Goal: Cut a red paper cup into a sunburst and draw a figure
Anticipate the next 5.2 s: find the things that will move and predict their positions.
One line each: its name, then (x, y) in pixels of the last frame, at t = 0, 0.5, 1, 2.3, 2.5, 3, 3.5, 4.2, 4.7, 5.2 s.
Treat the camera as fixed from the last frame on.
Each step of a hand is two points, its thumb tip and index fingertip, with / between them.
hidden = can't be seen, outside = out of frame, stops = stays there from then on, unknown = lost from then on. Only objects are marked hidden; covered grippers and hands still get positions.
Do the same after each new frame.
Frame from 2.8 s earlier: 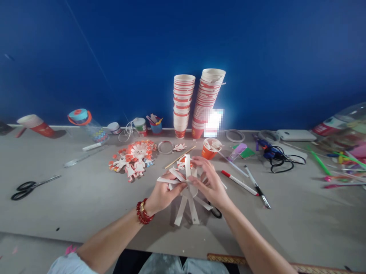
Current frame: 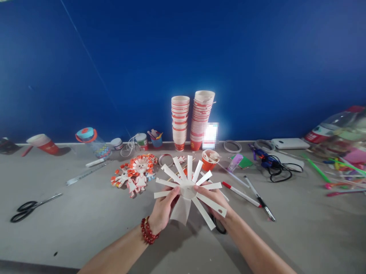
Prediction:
paper cup cut into a white sunburst: (188, 191) (190, 190) (184, 184) (181, 185) (182, 184) (181, 182) (186, 186) (189, 183) (189, 186) (184, 200)
left hand: (178, 188)/(181, 187) (187, 195)/(188, 186) (181, 190)/(182, 183) (184, 193)/(184, 184) (181, 191)/(184, 187) (179, 189)/(181, 185) (182, 195)/(183, 191) (173, 190)/(181, 187) (158, 169)/(167, 170) (174, 185)/(175, 185)
right hand: (195, 185)/(189, 184) (197, 184)/(196, 188) (197, 187)/(193, 187) (188, 194)/(184, 187) (189, 193)/(185, 185) (196, 192)/(192, 188) (193, 188)/(191, 186) (196, 184)/(197, 184) (196, 184)/(194, 187) (190, 194)/(191, 202)

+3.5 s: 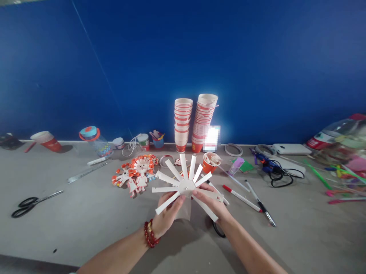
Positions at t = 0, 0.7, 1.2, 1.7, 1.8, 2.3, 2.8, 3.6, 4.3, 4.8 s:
paper cup cut into a white sunburst: (186, 187) (190, 185) (190, 188) (184, 202) (183, 203) (181, 202) (180, 205) (180, 209) (180, 209) (183, 195)
left hand: (182, 196)/(184, 193) (174, 192)/(181, 188) (160, 170)/(168, 171) (175, 186)/(176, 186) (174, 188)/(173, 186) (173, 189)/(172, 187) (182, 221)/(190, 201) (187, 236)/(193, 212) (185, 228)/(190, 206) (155, 191)/(162, 189)
right hand: (193, 190)/(192, 188) (196, 186)/(198, 186) (196, 186)/(194, 189) (190, 196)/(191, 203) (189, 196)/(189, 202) (193, 201)/(197, 204) (198, 193)/(201, 195) (189, 217)/(183, 218) (190, 241)/(188, 234) (200, 227)/(196, 227)

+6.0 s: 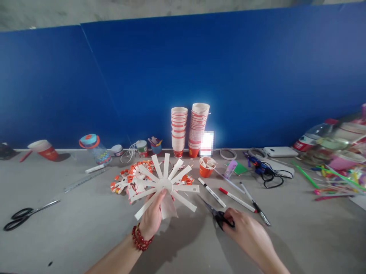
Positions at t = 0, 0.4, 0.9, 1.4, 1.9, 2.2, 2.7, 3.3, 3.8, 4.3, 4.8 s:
black-handled scissors: (214, 212) (201, 208) (199, 204) (199, 203) (199, 203) (198, 204) (200, 204) (200, 205) (201, 205) (201, 205) (206, 203)
left hand: (163, 196)/(170, 195) (157, 196)/(162, 187) (164, 198)/(167, 192) unknown
right hand: (227, 221)/(226, 221) (206, 215)/(199, 216) (200, 211)/(196, 215) (201, 206)/(196, 215) (198, 206)/(198, 218) (197, 207)/(201, 220) (199, 206)/(203, 216) (199, 208)/(202, 220) (201, 208)/(202, 216) (200, 208)/(205, 220) (201, 205)/(204, 217)

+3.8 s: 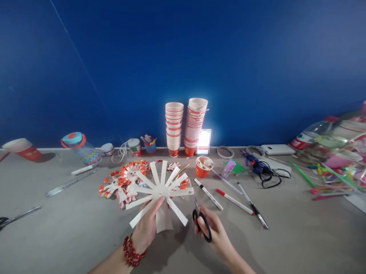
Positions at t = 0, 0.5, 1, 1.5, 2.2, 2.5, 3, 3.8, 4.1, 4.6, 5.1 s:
paper cup cut into a white sunburst: (161, 193) (159, 193) (158, 192) (165, 199) (164, 197) (163, 196) (166, 198) (165, 198) (165, 197) (162, 197) (167, 201)
black-handled scissors: (197, 211) (197, 212) (203, 209) (203, 214) (204, 211) (203, 211) (203, 212) (204, 211) (204, 210) (203, 214) (207, 213)
left hand: (158, 205)/(161, 198) (157, 204)/(161, 196) (155, 205)/(159, 196) (165, 202)/(171, 201) (165, 200)/(169, 198) (163, 199)/(167, 197) (167, 200)/(171, 201) (166, 200)/(170, 200) (165, 199)/(169, 202) (163, 201)/(166, 203) (167, 205)/(171, 202)
right hand: (197, 216)/(198, 223) (196, 216)/(201, 226) (198, 212)/(201, 223) (202, 219)/(199, 227) (205, 219)/(200, 227) (204, 219)/(200, 228) (204, 218)/(200, 227) (204, 216)/(202, 224) (202, 215)/(206, 228) (204, 221)/(202, 232) (209, 220)/(202, 228)

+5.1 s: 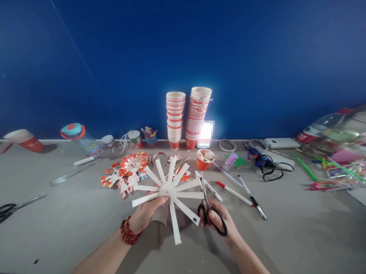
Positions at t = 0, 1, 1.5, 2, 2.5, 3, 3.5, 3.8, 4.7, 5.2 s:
paper cup cut into a white sunburst: (168, 192) (167, 191) (167, 191) (167, 194) (167, 193) (167, 193) (167, 194) (170, 202) stops
left hand: (167, 196)/(171, 193) (167, 195)/(170, 187) (166, 195)/(169, 190) (167, 196)/(172, 190) (167, 196)/(171, 188) (166, 196)/(170, 194) (167, 196)/(172, 189) (169, 204)/(174, 188) stops
right hand: (209, 211)/(201, 218) (204, 207)/(206, 219) (204, 207)/(208, 218) (207, 211)/(206, 221) (208, 212)/(206, 222) (207, 211)/(210, 220) (208, 206)/(209, 218) (208, 212)/(207, 218) (208, 209)/(211, 220) (206, 206)/(214, 216)

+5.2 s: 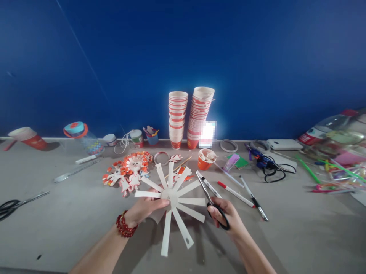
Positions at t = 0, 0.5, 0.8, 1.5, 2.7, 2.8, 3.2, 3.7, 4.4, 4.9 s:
paper cup cut into a white sunburst: (169, 199) (172, 208) (172, 206) (171, 206) (172, 218) (173, 222) (173, 221) (173, 220) (171, 221) (161, 182)
black-handled scissors: (210, 202) (209, 204) (207, 197) (207, 197) (211, 200) (210, 202) (208, 201) (207, 200) (209, 200) (210, 190)
left hand: (169, 201)/(175, 189) (170, 209)/(175, 194) (171, 208)/(176, 193) (170, 208)/(176, 197) (173, 220)/(177, 216) (173, 223)/(177, 219) (173, 224)/(177, 221) (172, 224)/(174, 220) (171, 225)/(174, 222) (162, 184)/(167, 180)
right hand: (207, 206)/(215, 215) (212, 213)/(214, 221) (209, 203)/(213, 213) (208, 202)/(213, 208) (214, 212)/(221, 215) (213, 215)/(222, 216) (210, 210)/(219, 215) (210, 208)/(219, 211) (209, 209)/(223, 207) (204, 190)/(208, 203)

